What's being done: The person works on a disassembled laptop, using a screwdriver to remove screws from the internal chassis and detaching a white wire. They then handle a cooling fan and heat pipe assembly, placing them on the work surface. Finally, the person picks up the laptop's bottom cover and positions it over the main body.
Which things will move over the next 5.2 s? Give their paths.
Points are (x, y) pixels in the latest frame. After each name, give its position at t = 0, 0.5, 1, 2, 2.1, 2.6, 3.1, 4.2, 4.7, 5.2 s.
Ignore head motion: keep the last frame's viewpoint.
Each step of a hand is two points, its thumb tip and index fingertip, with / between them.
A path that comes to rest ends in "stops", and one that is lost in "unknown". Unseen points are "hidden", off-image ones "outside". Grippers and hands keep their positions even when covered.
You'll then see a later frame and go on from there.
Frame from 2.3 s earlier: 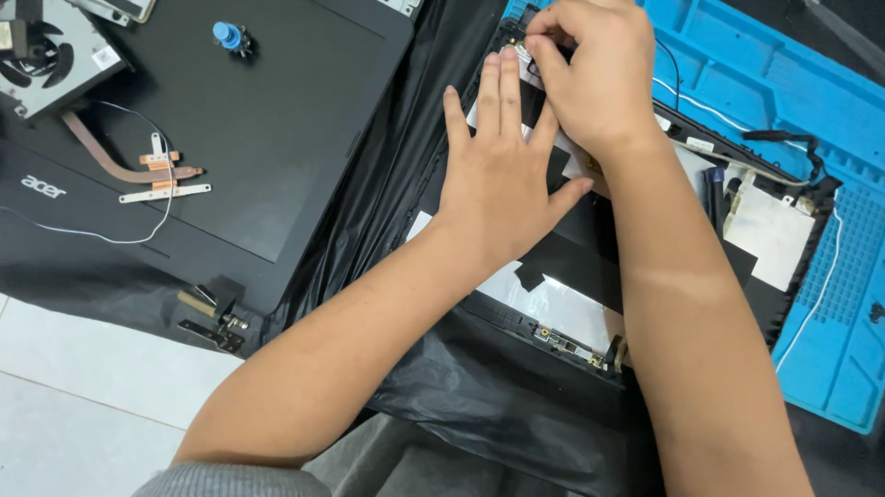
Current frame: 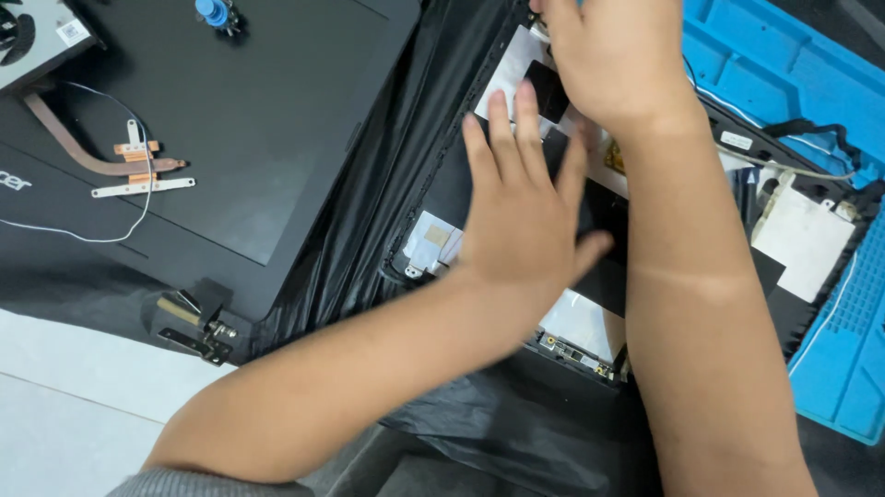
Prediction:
thin black antenna wire: hidden hidden (497, 79) (499, 80) (494, 82) (479, 101) (468, 119) (457, 137) (451, 150) (442, 168)
left hand: (605, 232)/(581, 114) (605, 254)/(579, 134) (604, 247)/(582, 121) (483, 282)/(438, 181) (483, 282)/(439, 180) (484, 279)/(438, 179) (484, 281)/(437, 180) (471, 294)/(419, 208) (468, 294)/(417, 209) (459, 335)/(409, 241)

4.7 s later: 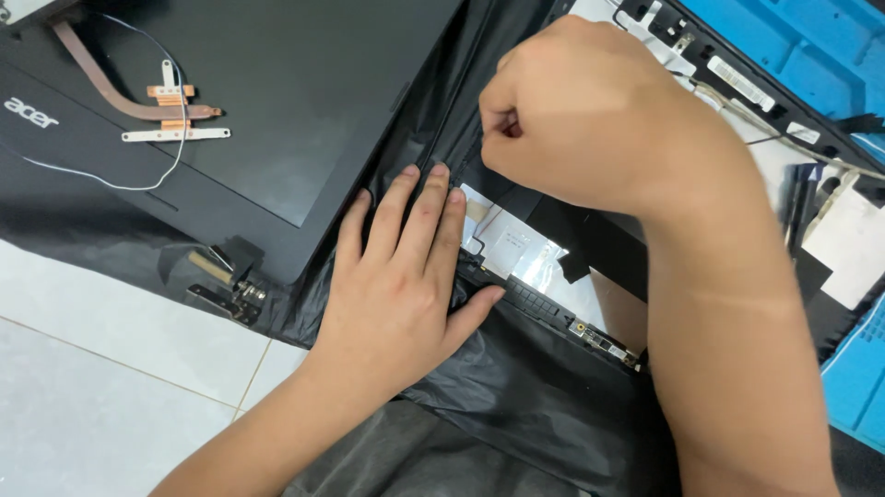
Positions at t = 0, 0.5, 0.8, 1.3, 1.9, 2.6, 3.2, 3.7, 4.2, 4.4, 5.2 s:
thin black antenna wire: (495, 131) (481, 149) (479, 169) (468, 191) (463, 204) (462, 213) (472, 208) (503, 185) (534, 161) stops
left hand: (494, 289)/(451, 192) (479, 332)/(438, 227) (480, 332)/(439, 227) (481, 330)/(441, 230) (478, 332)/(440, 250) (478, 334)/(447, 260) (472, 334)/(444, 262) (474, 334)/(445, 260) (471, 321)/(438, 253) (469, 315)/(442, 246) (452, 305)/(444, 217)
right hand: (507, 143)/(514, 142) (497, 155)/(502, 158) (490, 180)/(499, 178) (484, 190)/(485, 195) (474, 206)/(483, 208) (467, 228)/(467, 222) (476, 230)/(481, 233) (534, 157)/(537, 127) unknown

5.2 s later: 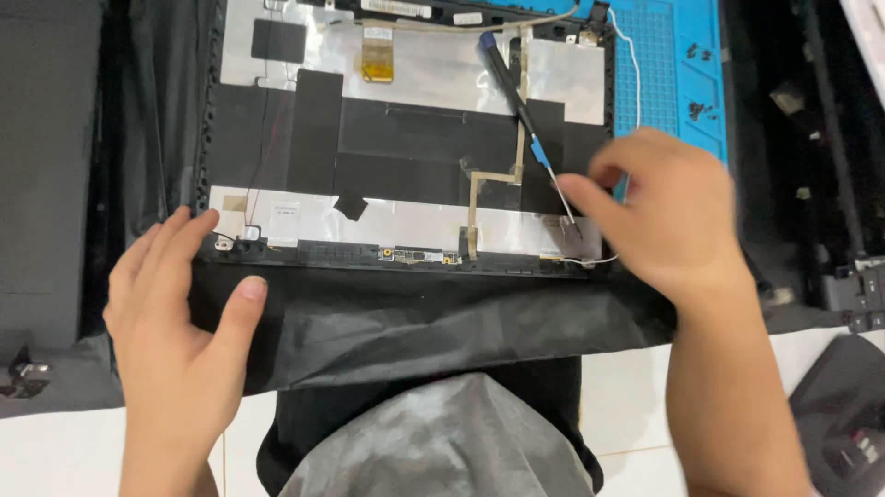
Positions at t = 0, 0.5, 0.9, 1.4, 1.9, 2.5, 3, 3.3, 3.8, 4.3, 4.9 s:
laptop lid back cover with foil lining: (408, 135) (408, 135) (408, 135) (429, 197) (427, 201) (508, 161) outside outside outside outside outside
dark-handled screwdriver: (528, 127) (552, 161) (692, 212) (677, 198) (675, 144) stops
thin white wire: (637, 90) (637, 90) (637, 90) (637, 90) (637, 90) (637, 90) (637, 90) (637, 90) (637, 90) (637, 90) (753, 151)
left hand: (260, 288)/(207, 224) (287, 286)/(226, 228) (267, 284)/(217, 221) (115, 268)/(188, 209) (206, 281)/(229, 242) (148, 166)/(195, 137) outside outside outside outside outside/(867, 159)
right hand: (566, 184)/(601, 178) (558, 200)/(584, 215) (678, 230)/(687, 244) (663, 231)/(682, 253) (710, 226)/(709, 211) (826, 246)/(781, 210) outside outside outside outside (875, 243)/outside

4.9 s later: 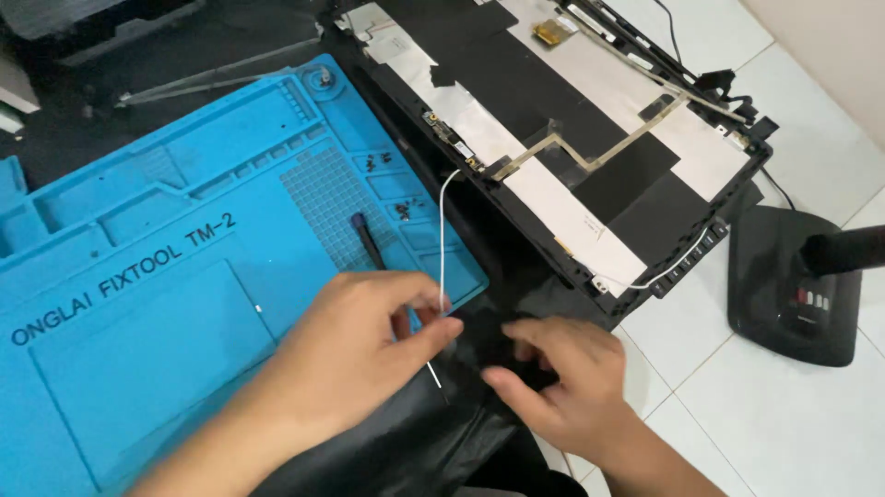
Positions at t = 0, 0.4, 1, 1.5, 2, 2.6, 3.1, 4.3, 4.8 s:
thin white wire: (442, 255) (462, 247) (584, 165) (476, 217) hidden hidden hidden hidden hidden
left hand: (453, 328)/(438, 307) (418, 313)/(419, 309) (187, 243)/(170, 228) (183, 259)/(160, 242) (257, 425)/(177, 367) outside outside unknown
right hand: (489, 370)/(514, 336) (496, 335)/(497, 338) (686, 188)/(691, 179) (530, 386)/(544, 353) (349, 453)/(315, 411) (387, 308)/(362, 273) outside outside outside

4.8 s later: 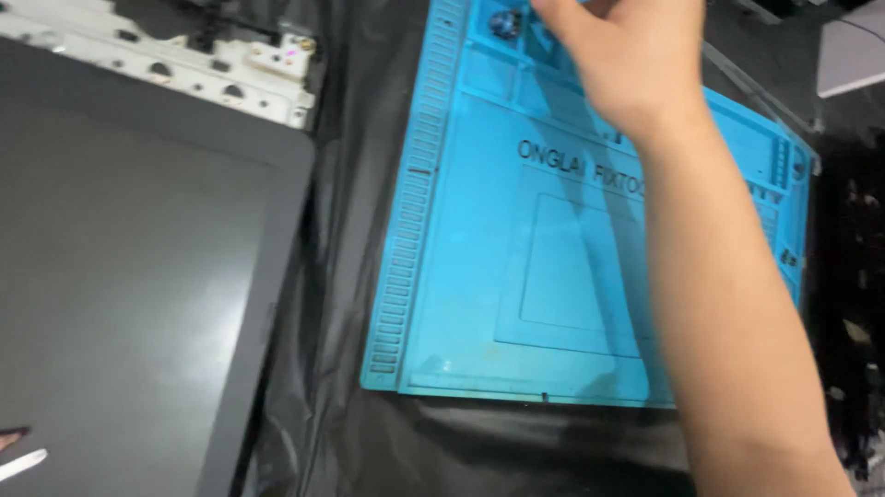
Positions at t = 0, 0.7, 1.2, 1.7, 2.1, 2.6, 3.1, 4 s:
touchpad with metal backing: outside outside outside outside outside outside outside (71, 33)
right hand: outside (179, 392)/(41, 257) outside outside outside outside outside (177, 109)/(116, 30)

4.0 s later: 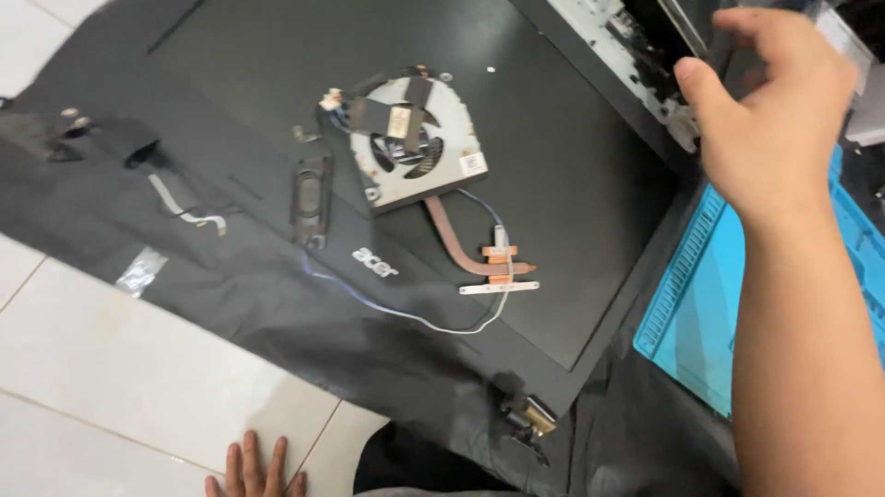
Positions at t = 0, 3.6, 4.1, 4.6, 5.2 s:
black Acer laptop screen assembly: (442, 110) (442, 110) (485, 179) (487, 191) (697, 288)
right hand: (692, 88)/(719, 39) (673, 173)/(698, 136) (610, 204)/(675, 158) (651, 190)/(646, 219) (833, 377)/(792, 355)

